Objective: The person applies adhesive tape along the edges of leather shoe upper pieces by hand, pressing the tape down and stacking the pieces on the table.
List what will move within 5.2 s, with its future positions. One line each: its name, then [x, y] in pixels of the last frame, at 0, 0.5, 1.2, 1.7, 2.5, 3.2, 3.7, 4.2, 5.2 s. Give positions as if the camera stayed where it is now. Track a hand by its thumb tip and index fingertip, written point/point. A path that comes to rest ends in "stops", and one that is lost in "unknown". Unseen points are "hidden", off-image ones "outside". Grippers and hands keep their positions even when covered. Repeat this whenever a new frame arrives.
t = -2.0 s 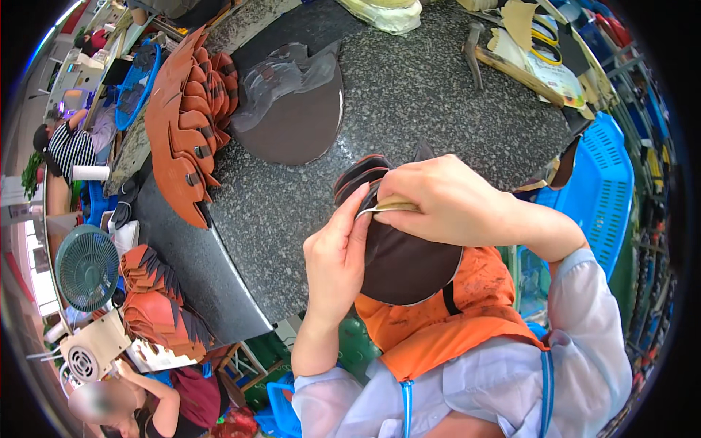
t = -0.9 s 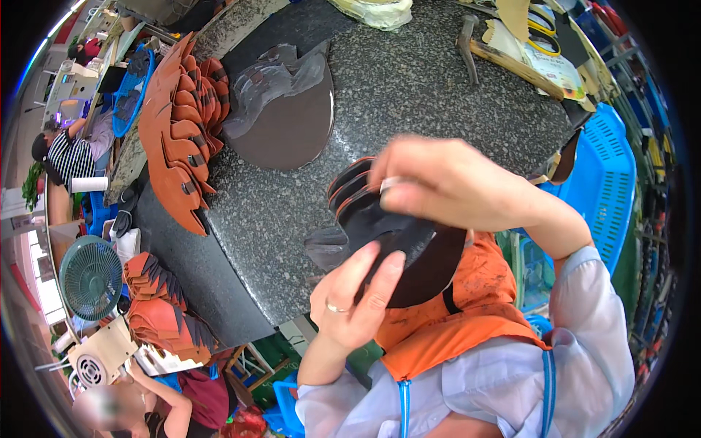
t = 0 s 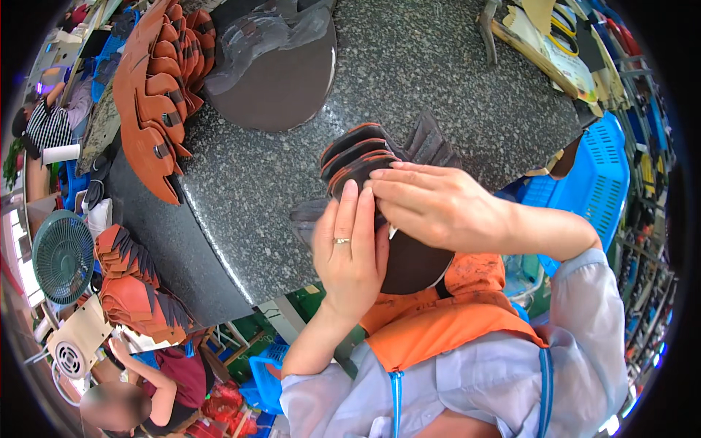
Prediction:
stack of orange-brown leather shoe uppers: [399, 224] [389, 220] [286, 204] [290, 189] [295, 190] [287, 189] [286, 186] [282, 191] [278, 188]
white adhesive tape strip: [392, 231] [495, 162] [551, 149] [406, 211] [384, 249] [362, 198] [368, 207] [377, 238] [367, 244]
left hand: [376, 227]/[366, 197] [353, 198]/[314, 145] [331, 267]/[312, 239] [298, 267]/[273, 240] [319, 269]/[282, 245] [305, 268]/[282, 242] [308, 266]/[281, 231] [292, 255]/[290, 237] [317, 261]/[300, 239]
right hand: [410, 223]/[400, 206] [470, 155]/[454, 163] [527, 139]/[511, 154] [396, 222]/[389, 221] [378, 248]/[357, 237] [346, 207]/[353, 200] [356, 216]/[347, 202] [379, 237]/[357, 228] [377, 243]/[345, 225]

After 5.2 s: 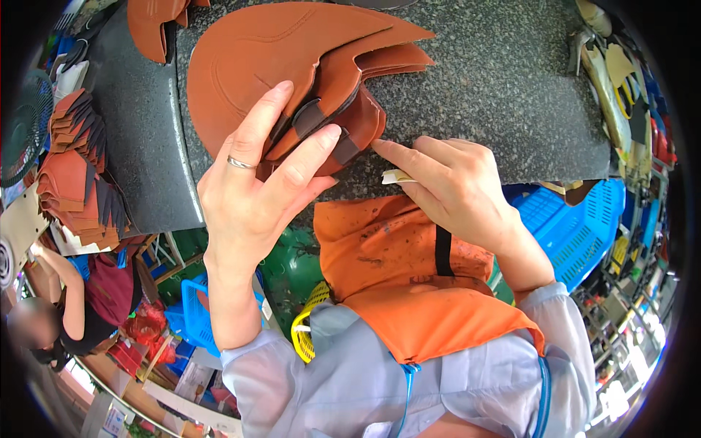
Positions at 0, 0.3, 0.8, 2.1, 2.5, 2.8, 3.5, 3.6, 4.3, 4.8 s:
stack of orange-brown leather shoe uppers: [294, 82] [292, 77] [287, 75] outside stops
white adhesive tape strip: [395, 176] [400, 176] [393, 186] [511, 116] [518, 117] [563, 124] [615, 247] [589, 216] [438, 93] [473, 107]
leather shoe upper with dark backing and buckle: outside outside outside outside outside [386, 58] [386, 58] [394, 62] [452, 165] [477, 160]
left hand: [320, 177]/[331, 130] [298, 153]/[324, 115] [310, 165]/[335, 130] outside outside outside outside [348, 18]/outside [430, 116]/[450, 39] [409, 112]/[446, 23]
right hand: [405, 180]/[380, 143] [407, 181]/[386, 146] [401, 185]/[378, 157] [496, 113]/[478, 126] [506, 107]/[479, 126] [558, 115]/[522, 135] [667, 214]/[650, 194] [635, 162]/[615, 171] [443, 105]/[476, 108] [476, 102]/[478, 109]

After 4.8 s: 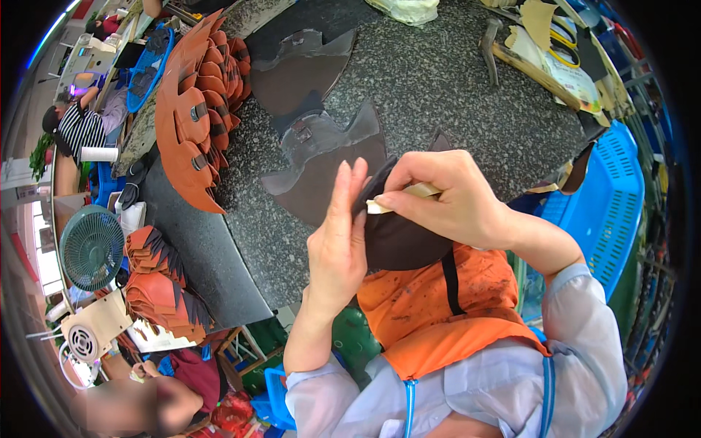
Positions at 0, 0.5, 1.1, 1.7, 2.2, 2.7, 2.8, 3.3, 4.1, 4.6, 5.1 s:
white adhesive tape strip: [386, 203] [373, 241] [376, 245] [402, 185] [388, 190] [387, 181] [409, 131] [370, 149] [417, 187] [509, 188] [384, 203]
leather shoe upper with dark backing and buckle: [405, 232] [396, 211] [396, 211] [399, 228] [410, 229] [415, 225] [427, 231] [404, 228] [347, 175] stops
leather shoe upper with dark backing and buckle: [320, 166] [320, 166] [320, 166] [320, 166] [320, 166] [320, 166] [320, 166] [320, 166] [320, 166] [382, 232] [404, 244]
left hand: [364, 215]/[346, 160] [380, 247]/[369, 244] [383, 257]/[378, 250] [360, 212]/[330, 173] [369, 204]/[365, 168] [370, 207]/[372, 180] [380, 223]/[390, 198] [390, 217]/[399, 193] [292, 160]/[274, 137] [314, 236]/[292, 196] [370, 218]/[365, 184]
right hand: [381, 202]/[395, 197] [390, 234]/[395, 218] [395, 235]/[397, 223] [419, 197]/[435, 186] [403, 193]/[417, 187] [404, 165]/[425, 167] [408, 146]/[425, 148] [385, 161]/[371, 150] [418, 201]/[405, 177] [487, 184]/[485, 148] [396, 207]/[402, 196]

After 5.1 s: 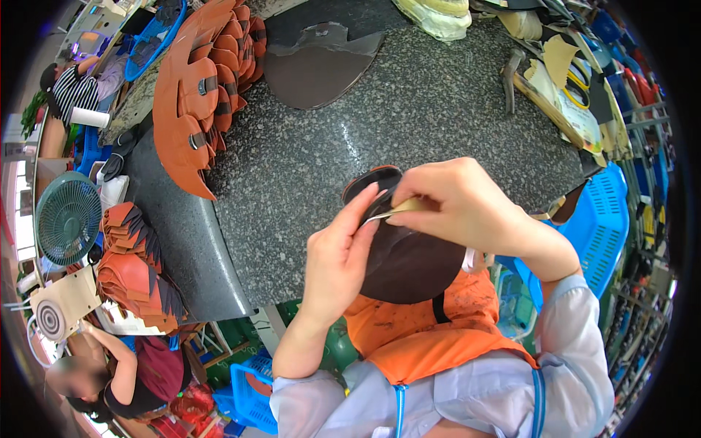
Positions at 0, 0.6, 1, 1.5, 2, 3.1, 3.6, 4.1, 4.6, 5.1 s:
white adhesive tape strip: [394, 210] [392, 202] [400, 181] [385, 225] [449, 188] [367, 173] [335, 182] [326, 195] [322, 197] [337, 151]
leather shoe upper with dark backing and buckle: [372, 178] [372, 178] [372, 178] [372, 178] [372, 178] [357, 246] [345, 250] [335, 252] [305, 273] [182, 160]
leather shoe upper with dark backing and buckle: [407, 254] [403, 246] [415, 251] [404, 251] [395, 248] hidden hidden hidden [323, 214] [321, 221]
left hand: [376, 223]/[376, 188] [355, 224]/[357, 193] [396, 256]/[407, 241] [389, 244]/[397, 220] [342, 242]/[328, 213] [322, 234]/[265, 185] [314, 240]/[293, 215] [308, 237]/[284, 221] [253, 246]/[254, 228] [264, 177]/[250, 138]
right hand: [407, 216]/[414, 206] [414, 209]/[432, 201] [411, 188]/[416, 176] [400, 239]/[395, 223] [436, 218]/[439, 189] [356, 228]/[324, 166] [347, 218]/[318, 188] [336, 221]/[308, 201] [334, 228]/[311, 212] [333, 180]/[318, 159]

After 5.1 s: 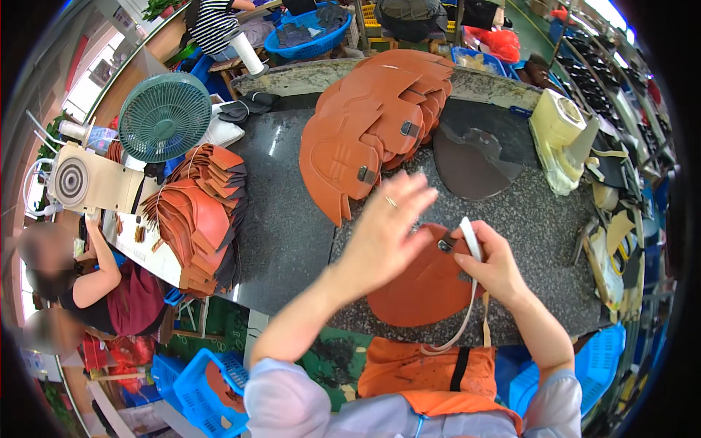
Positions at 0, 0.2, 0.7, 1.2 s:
white adhesive tape strip: [470, 239] [467, 232] [460, 252] [461, 254]
leather shoe upper with dark backing and buckle: [422, 283] [427, 287] [435, 303] [438, 304]
left hand: [414, 228]/[430, 196] [416, 265]/[416, 235] [417, 282]/[410, 255] [419, 288]/[410, 258]
right hand: [456, 257]/[453, 237] [456, 259]/[450, 231] [448, 275]/[447, 253] [450, 280]/[450, 262]

